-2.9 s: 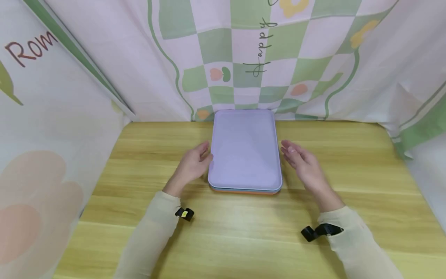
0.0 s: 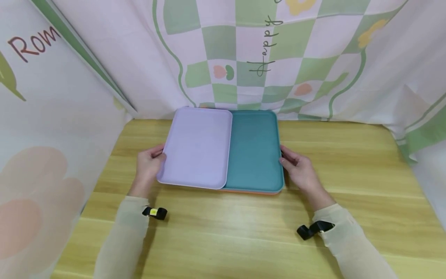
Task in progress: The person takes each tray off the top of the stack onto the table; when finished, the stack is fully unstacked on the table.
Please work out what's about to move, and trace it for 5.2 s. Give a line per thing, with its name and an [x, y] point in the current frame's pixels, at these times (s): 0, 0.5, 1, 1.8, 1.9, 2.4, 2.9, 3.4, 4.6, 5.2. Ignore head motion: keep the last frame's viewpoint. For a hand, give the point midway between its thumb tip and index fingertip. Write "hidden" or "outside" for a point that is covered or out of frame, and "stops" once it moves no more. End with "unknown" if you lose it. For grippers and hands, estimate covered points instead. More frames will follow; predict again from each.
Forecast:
purple tray: [197, 146] [176, 147] [160, 148] [153, 150] stops
teal tray: [247, 150] [247, 150] [247, 150] [247, 150] [247, 150] [247, 150] [247, 150] [247, 150] [247, 150] [231, 149]
left hand: [174, 149] [155, 152] [140, 153] [133, 155] [133, 155] [133, 154] [145, 143] [181, 145] [223, 152] [209, 151]
right hand: [289, 151] [289, 151] [289, 151] [289, 151] [289, 151] [288, 150] [288, 151] [289, 152] [288, 154] [271, 154]

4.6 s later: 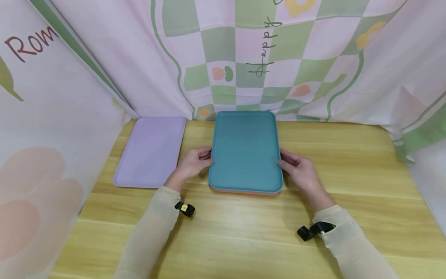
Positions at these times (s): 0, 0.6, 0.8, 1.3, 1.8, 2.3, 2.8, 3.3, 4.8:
teal tray: [246, 151] [230, 150] [223, 150] [213, 150] [208, 150] [208, 150] [214, 149] [223, 149] [273, 154]
left hand: [222, 153] [208, 152] [200, 152] [188, 151] stops
right hand: [287, 155] [270, 154] [263, 154] [252, 154] [247, 154] [248, 153] [255, 151] [265, 152] [317, 158]

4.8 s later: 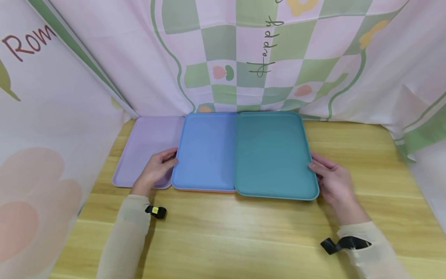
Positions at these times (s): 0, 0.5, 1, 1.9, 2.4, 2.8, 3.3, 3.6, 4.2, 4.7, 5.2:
teal tray: [274, 154] [283, 155] [277, 154] stops
right hand: [318, 158] [324, 159] [319, 158] [319, 152] [303, 147] [278, 149] [260, 150] [252, 151] [249, 154] [252, 151] [257, 153]

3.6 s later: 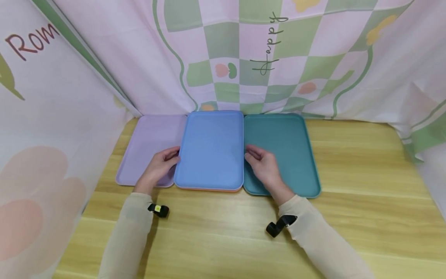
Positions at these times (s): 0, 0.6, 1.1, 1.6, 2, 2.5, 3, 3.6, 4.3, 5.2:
blue tray: [212, 149] [211, 149] [213, 149] [218, 150] [224, 152] [236, 152] [261, 153] [285, 154] [320, 159] [344, 159]
right hand: [255, 150] [252, 153] [255, 150] [260, 152] [266, 153] [280, 154] [306, 156] [329, 157] [366, 164] [392, 165]

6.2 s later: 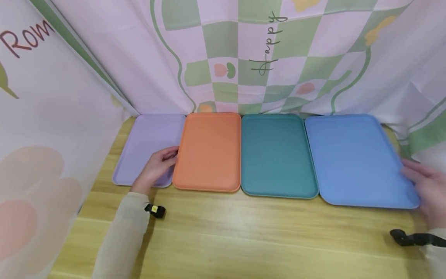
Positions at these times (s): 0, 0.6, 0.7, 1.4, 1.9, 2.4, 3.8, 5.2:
right hand: [407, 162] [409, 163] [409, 164] [404, 155] [358, 147] [315, 147] [254, 150] [249, 149]

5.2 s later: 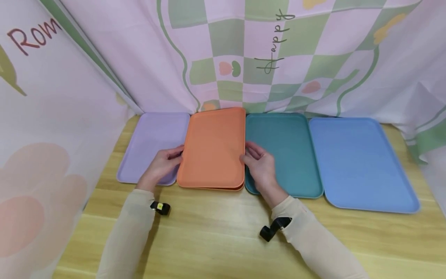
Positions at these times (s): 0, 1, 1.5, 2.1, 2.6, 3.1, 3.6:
orange tray: [214, 148] [233, 155] [245, 168] [254, 202] [252, 226] [246, 234] [246, 239]
right hand: [253, 148] [274, 146] [285, 146] [285, 166] [275, 185] [269, 193] [269, 196]

